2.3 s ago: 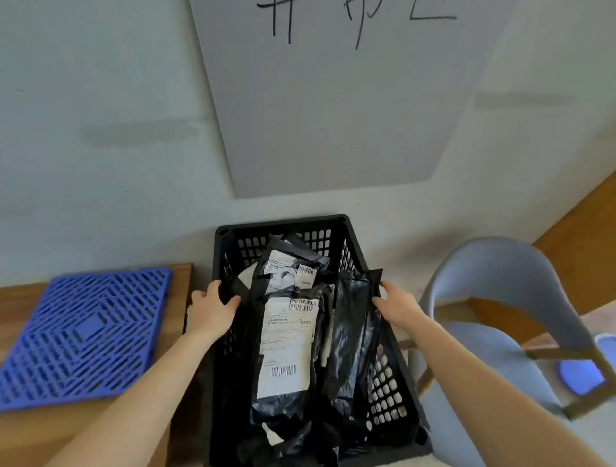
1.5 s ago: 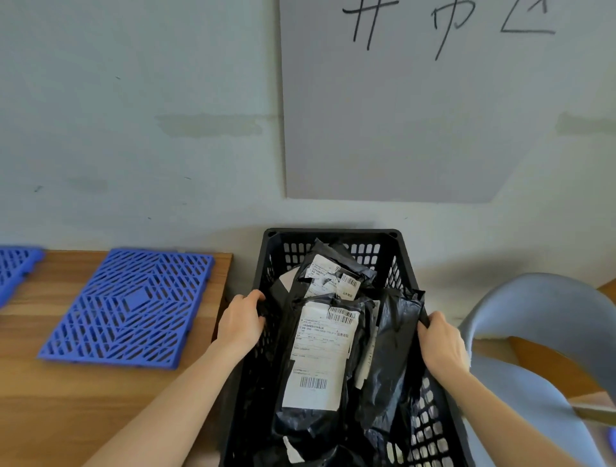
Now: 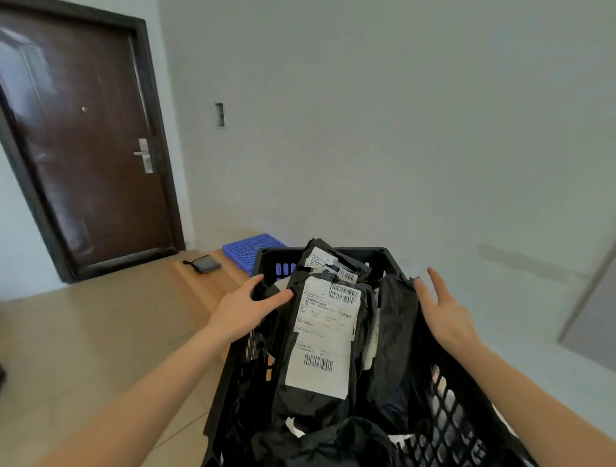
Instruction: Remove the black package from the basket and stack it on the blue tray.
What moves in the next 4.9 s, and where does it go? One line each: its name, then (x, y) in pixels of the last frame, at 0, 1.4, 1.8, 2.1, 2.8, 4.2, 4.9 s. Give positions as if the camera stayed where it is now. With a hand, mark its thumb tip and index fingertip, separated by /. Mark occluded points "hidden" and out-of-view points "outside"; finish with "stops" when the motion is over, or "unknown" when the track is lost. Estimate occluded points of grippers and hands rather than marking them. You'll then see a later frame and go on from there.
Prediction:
black plastic basket: (342, 376) (284, 332) (284, 333) (287, 332) (292, 296) stops
black package with three-barcode label: (322, 347) (322, 347) (322, 347) (322, 347) (322, 347) (193, 228) (145, 173)
left hand: (290, 288)/(265, 270) (247, 270)/(216, 272) (246, 274)/(213, 272) (234, 275)/(210, 268) (192, 259)/(193, 247) (178, 232)/(186, 210) (149, 191)/(153, 181)
right hand: (418, 280)/(429, 266) (297, 259)/(308, 242) (298, 262)/(308, 245) (299, 262)/(308, 246) (245, 240)/(256, 230) (205, 236)/(222, 217) (177, 201)/(191, 183)

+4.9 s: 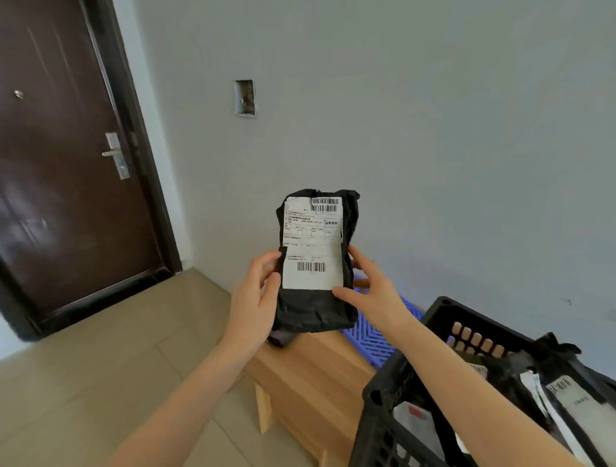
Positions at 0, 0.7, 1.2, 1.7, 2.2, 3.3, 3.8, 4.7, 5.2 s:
black package with three-barcode label: (315, 258) (265, 197) (297, 230) (307, 264) (307, 267) (306, 266) (303, 268) (305, 266) (303, 263)
blue slotted plastic tray: (380, 332) (380, 332) (380, 332) (380, 332) (380, 332) (382, 318) stops
left hand: (274, 274)/(280, 252) (246, 211)/(243, 191) (281, 240)/(283, 219) (289, 266)/(297, 255) (292, 267)/(295, 255) (293, 277)/(298, 260) (291, 280)/(296, 263) (292, 277)/(296, 258) (323, 259)/(331, 247)
right hand: (334, 287)/(347, 243) (271, 217)/(286, 191) (294, 245)/(312, 228) (301, 273)/(320, 263) (318, 277)/(336, 276) (333, 316)/(351, 311) (335, 322)/(351, 315) (335, 323)/(351, 317) (348, 292)/(364, 289)

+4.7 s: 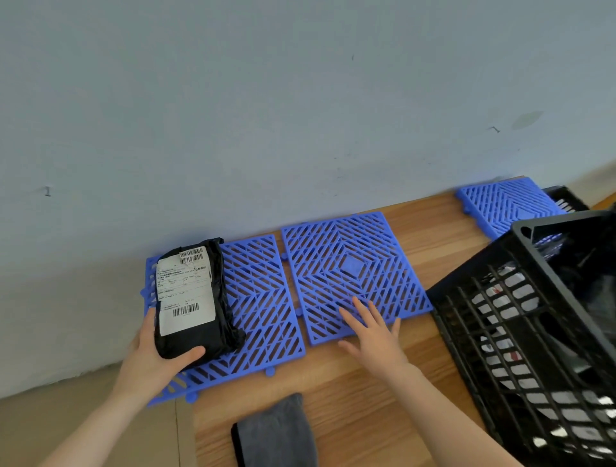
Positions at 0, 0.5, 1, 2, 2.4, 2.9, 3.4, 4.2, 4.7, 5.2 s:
black package with three-barcode label: (193, 302) (199, 320) stops
black package with torn label: hidden hidden hidden (589, 278) (597, 259) (426, 245) (220, 230) (220, 291) (220, 289) (215, 283)
left hand: (204, 349)/(155, 305) (279, 292)/(266, 254) (549, 385)/(565, 345) outside outside outside (157, 372)/(117, 306) (193, 359)/(161, 311) (205, 350)/(170, 296) (177, 320)/(166, 293)
right hand: (339, 338)/(340, 306) (416, 328)/(420, 294) outside outside outside outside (261, 312)/(209, 255) (205, 323)/(207, 283) (221, 314)/(216, 276) (248, 308)/(254, 275)

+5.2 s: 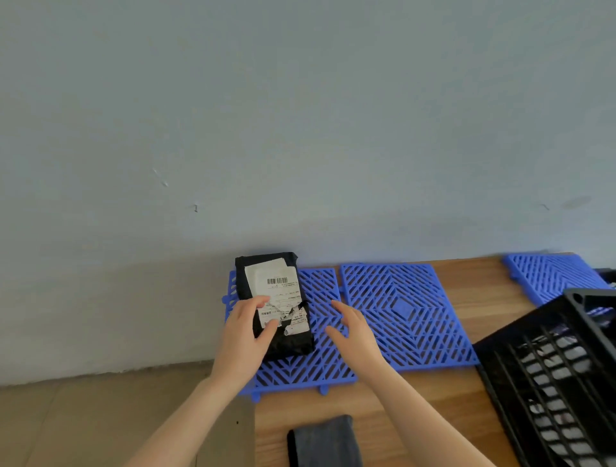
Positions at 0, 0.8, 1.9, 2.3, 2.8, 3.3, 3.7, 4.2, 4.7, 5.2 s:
black package with creased label: outside outside outside outside outside (378, 298) (304, 281) (280, 277) (268, 276) (250, 271)
left hand: (276, 321)/(269, 298) outside outside outside outside (378, 345)/(331, 271) (306, 334)/(279, 275) (286, 328)/(264, 277) (249, 301)/(228, 283) (235, 292)/(227, 284)
right hand: (327, 324)/(332, 298) outside outside outside outside (370, 314)/(385, 264) (308, 310)/(314, 269) (287, 311)/(289, 281) (283, 294)/(293, 284) (264, 293)/(276, 286)

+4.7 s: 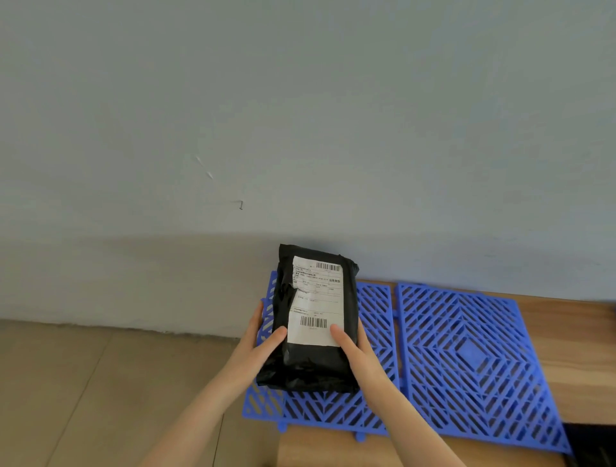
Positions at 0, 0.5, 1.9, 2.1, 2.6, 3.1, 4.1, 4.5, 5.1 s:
black package with creased label: (314, 313) (298, 304) stops
black package with white label: outside outside outside outside outside outside outside (536, 330) (404, 329)
left hand: (287, 329)/(266, 295) (273, 314)/(265, 294) outside outside outside outside outside outside (425, 384)/(400, 311)
right hand: (329, 329)/(340, 309) (305, 323)/(319, 306) outside outside outside outside unknown

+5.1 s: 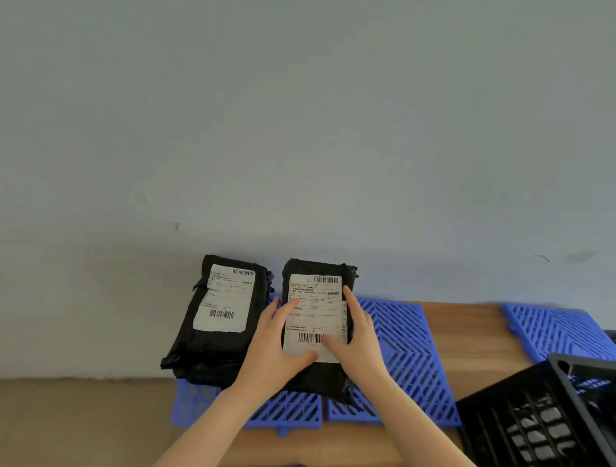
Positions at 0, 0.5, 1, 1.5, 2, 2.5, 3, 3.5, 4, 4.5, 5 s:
black package with white label: (318, 325) (302, 344) (295, 335) (294, 332) (292, 323) stops
left hand: (315, 352)/(296, 298) (322, 367)/(309, 327) (315, 358)/(304, 317) (322, 388)/(313, 344) (337, 365)/(332, 332) (594, 417)/(601, 386) outside outside outside outside outside
right hand: (327, 336)/(344, 288) (312, 353)/(318, 320) (306, 342)/(312, 314) (313, 365)/(310, 336) (365, 345)/(365, 315) outside outside outside outside outside outside

